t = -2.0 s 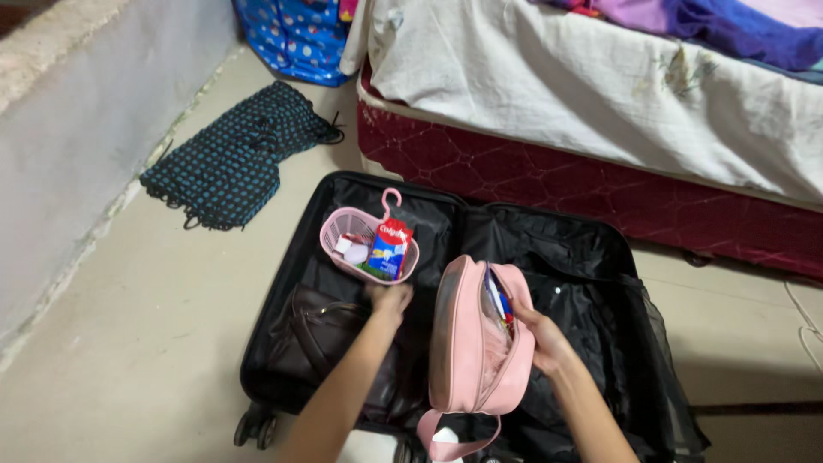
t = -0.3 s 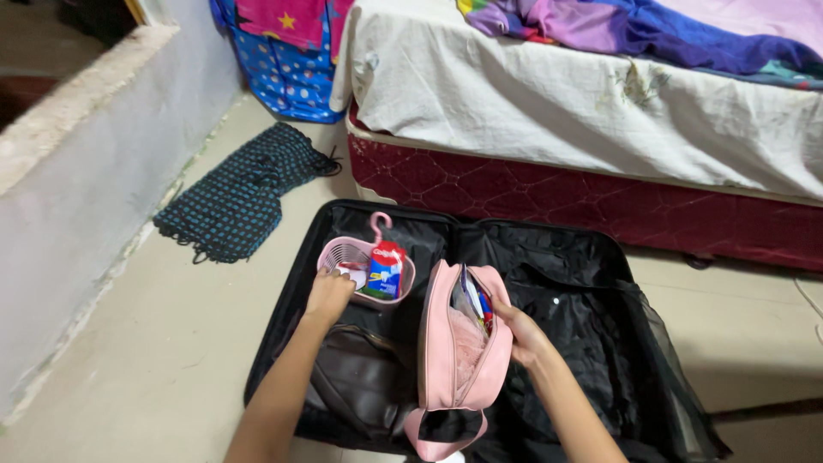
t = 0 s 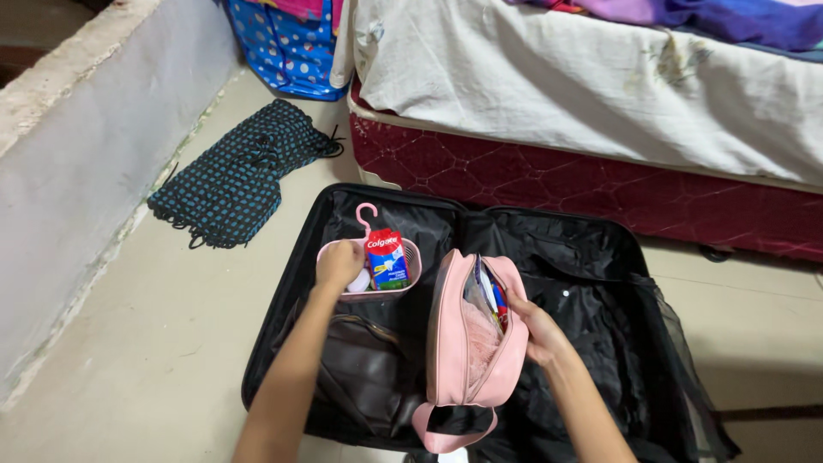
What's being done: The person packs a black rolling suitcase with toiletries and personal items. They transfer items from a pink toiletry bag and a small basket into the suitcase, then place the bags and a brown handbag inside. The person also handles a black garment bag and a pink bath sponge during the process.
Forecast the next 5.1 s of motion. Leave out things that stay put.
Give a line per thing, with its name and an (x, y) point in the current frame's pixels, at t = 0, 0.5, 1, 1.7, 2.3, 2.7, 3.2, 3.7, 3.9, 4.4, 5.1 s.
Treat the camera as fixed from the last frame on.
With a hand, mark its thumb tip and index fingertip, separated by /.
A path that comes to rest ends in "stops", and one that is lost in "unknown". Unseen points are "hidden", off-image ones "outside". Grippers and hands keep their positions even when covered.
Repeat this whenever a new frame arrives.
pink toiletry bag: (475, 332) (472, 331) (468, 335) (478, 354) (471, 360) (473, 364) (476, 355) stops
red and blue Colgate sachet: (386, 257) (366, 225) (353, 248) (357, 242) stops
white and purple sachet: hidden hidden hidden (480, 301) (482, 310) (480, 286) (454, 256) (356, 236) (347, 232) (348, 249) (354, 230)
left hand: (361, 258)/(359, 259) (360, 238)/(356, 226) (344, 252)/(338, 243) (463, 317)/(478, 303) (471, 305)/(464, 301) (452, 281)/(451, 248) (435, 253)/(443, 235) (343, 237)/(340, 225) (334, 238)/(329, 227) (336, 257)/(338, 247) (478, 307)/(485, 309)
right hand: (510, 292)/(493, 287) (506, 290)/(488, 288) (506, 293)/(487, 290) (510, 307)/(492, 311) (496, 309)/(506, 288) (503, 309)/(488, 287) (491, 331)/(490, 312) (491, 343)/(489, 312) (491, 342)/(489, 311) (488, 341)/(487, 312) (513, 310)/(513, 285)

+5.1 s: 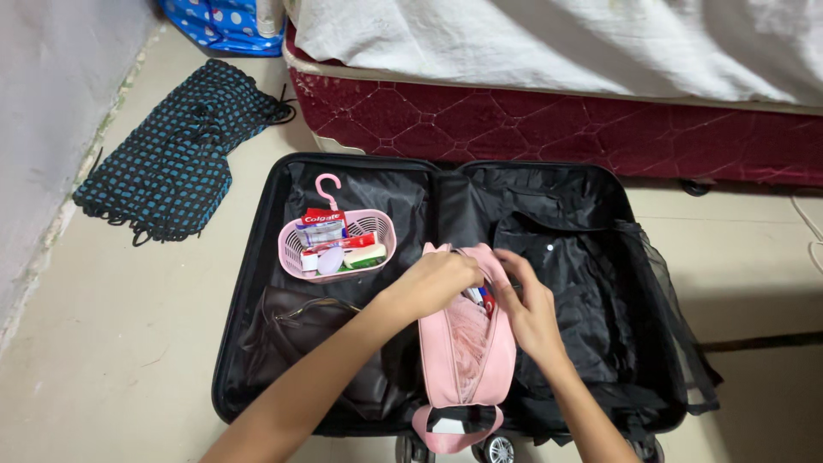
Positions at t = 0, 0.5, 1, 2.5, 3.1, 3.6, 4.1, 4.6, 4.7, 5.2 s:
white and blue sachet with a woman's picture: (473, 291) (476, 289) (332, 209) (356, 221) (357, 226) (363, 230) stops
red and blue Colgate sachet: hidden hidden (474, 290) (474, 290) (474, 290) (474, 290) (474, 290) (489, 300) (487, 305) (462, 256)
left hand: (463, 281)/(471, 282) (454, 276)/(459, 270) (322, 213)/(320, 185) (345, 226)/(346, 214) (346, 236)/(356, 219) (343, 232)/(343, 225) (344, 226)/(345, 225) (480, 289)/(488, 283) (477, 293)/(484, 289) (439, 265)/(442, 230)
right hand: (501, 281)/(499, 254) (500, 285)/(488, 274) (493, 289)/(484, 272) (490, 292)/(479, 275) (489, 294)/(477, 275) (488, 293)/(476, 276) (488, 295)/(476, 274) (504, 288)/(495, 266) (505, 286)/(493, 267) (495, 291)/(484, 270)

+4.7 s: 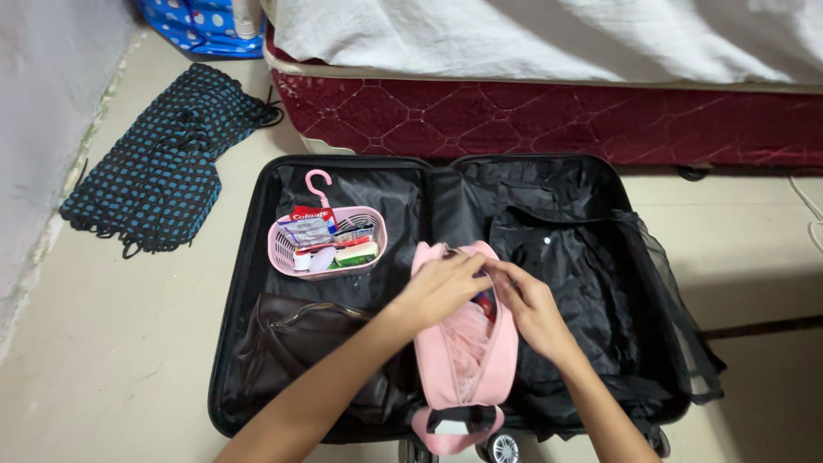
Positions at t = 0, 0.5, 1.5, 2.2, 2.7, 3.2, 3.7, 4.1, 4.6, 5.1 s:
red and blue Colgate sachet: (482, 300) (452, 250) (361, 220) (358, 221) stops
blue razor: hidden hidden hidden hidden hidden hidden (470, 246) (272, 154) (288, 215) (326, 226)
left hand: (472, 288)/(478, 284) (431, 261)/(432, 227) (350, 222)/(344, 195) (361, 206)/(367, 188) (436, 289)/(437, 290) (444, 310)/(443, 307) (449, 298)/(452, 286) (279, 171)/(276, 160) (286, 217)/(280, 207) (329, 237)/(343, 197)
right hand: (499, 280)/(487, 261) (490, 285)/(477, 265) (485, 300)/(447, 283) (478, 285)/(463, 262) (489, 287)/(469, 257) (491, 290)/(475, 258) (486, 287)/(473, 256) (490, 288)/(472, 257) (486, 282)/(468, 254) (485, 282)/(465, 255)

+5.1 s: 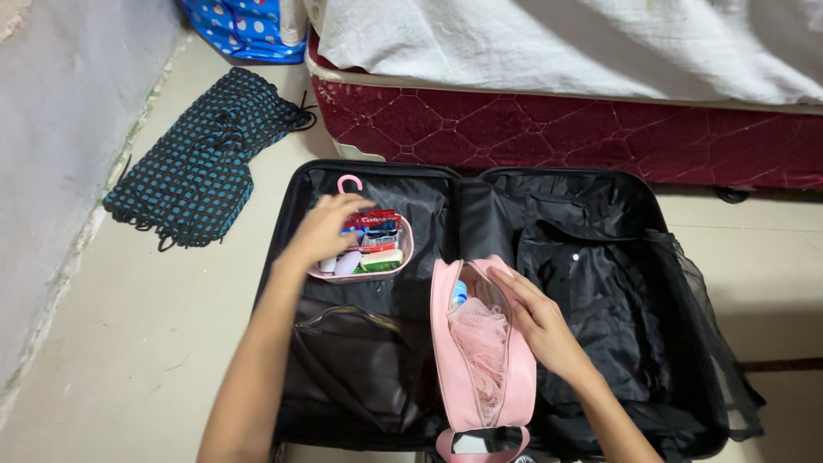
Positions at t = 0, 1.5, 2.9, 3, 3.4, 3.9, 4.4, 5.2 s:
pink toiletry bag: (484, 343) (489, 357) (492, 346) (492, 346) (491, 345) (489, 342) (488, 338) (530, 342)
light blue bottle with dark blue cap: (459, 293) hidden (311, 234) (314, 243) (320, 225) (321, 251) (326, 232) (483, 274)
left hand: (354, 243)/(370, 204) (470, 310)/(482, 300) (325, 246)/(315, 220) (334, 253)/(319, 223) (337, 233)/(318, 215) (332, 266)/(316, 240) (341, 243)/(311, 204) (488, 291)/(473, 245)
right hand: (511, 301)/(492, 271) (519, 319)/(496, 270) (518, 324)/(493, 318) (520, 325)/(494, 318) (520, 321)/(495, 317) (518, 320)/(498, 317) (517, 313)/(491, 294) (554, 283)/(529, 238)

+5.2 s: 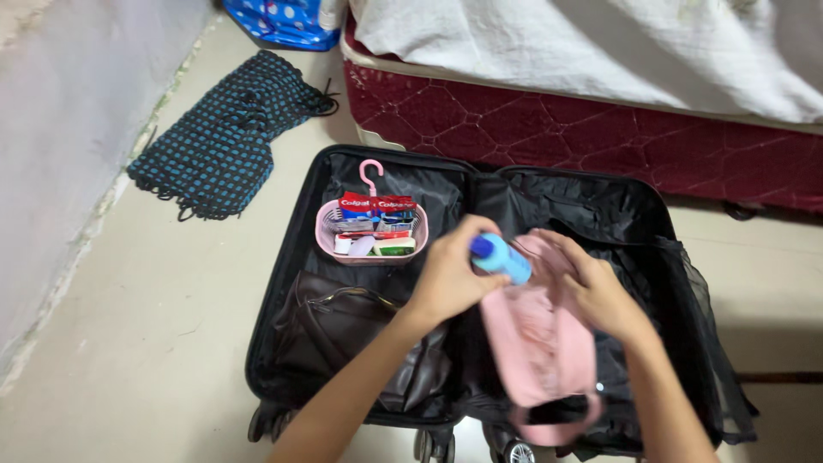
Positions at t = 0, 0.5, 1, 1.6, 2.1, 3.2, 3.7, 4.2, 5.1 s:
pink toiletry bag: (540, 328) (554, 341) (581, 314) stops
light blue bottle with dark blue cap: (500, 258) (324, 223) (313, 237) (322, 215) (319, 210) (365, 231) (375, 234) (373, 235) (366, 232)
small round lavender case: (361, 246) (361, 246) (361, 246) hidden hidden (381, 205) (405, 192) (402, 223) (394, 234)
left hand: (503, 276)/(492, 231) (340, 237)/(311, 193) (326, 250)/(304, 215) (333, 230)/(315, 197) (331, 219)/(308, 193) (370, 241)/(364, 211) (357, 234)/(353, 215) (372, 232)/(381, 226) (365, 233)/(365, 221)
right hand: (564, 276)/(543, 232) (530, 302)/(493, 287) (409, 237)/(393, 238) (369, 249)/(371, 249) (362, 245)/(358, 242) (391, 205)/(386, 188) (411, 191)/(413, 174) (410, 220)/(400, 206) (395, 232)/(388, 226)

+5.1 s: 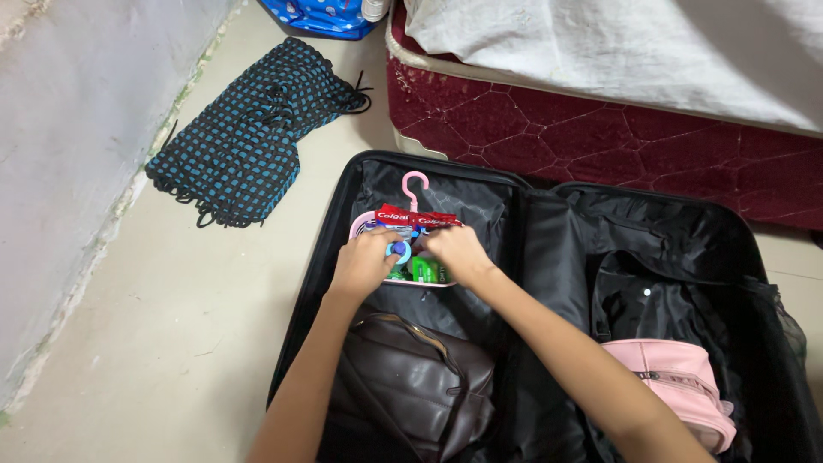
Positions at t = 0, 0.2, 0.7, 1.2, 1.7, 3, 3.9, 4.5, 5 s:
pink toiletry bag: (669, 386) (669, 386) (669, 386) (669, 386) (646, 405) (622, 339) (636, 361) (655, 355) (705, 325)
pink mesh bath sponge: hidden hidden hidden hidden hidden (665, 310) (609, 250) (542, 193) (508, 192)
left hand: (398, 256)/(398, 242) (395, 257)/(396, 242) (374, 250)/(379, 239) (372, 246)/(379, 237) (646, 363)/(656, 354) (568, 301)/(625, 270) (594, 306)/(587, 283) (533, 211)/(526, 172) (499, 206)/(480, 162)
right hand: (431, 255)/(424, 248) (442, 242)/(438, 234) (487, 268)/(475, 248) (624, 313)/(607, 286) (665, 439)/(656, 403) (672, 305)/(666, 285) (671, 386)/(729, 334) (749, 402)/(745, 389) (733, 387)/(750, 373)

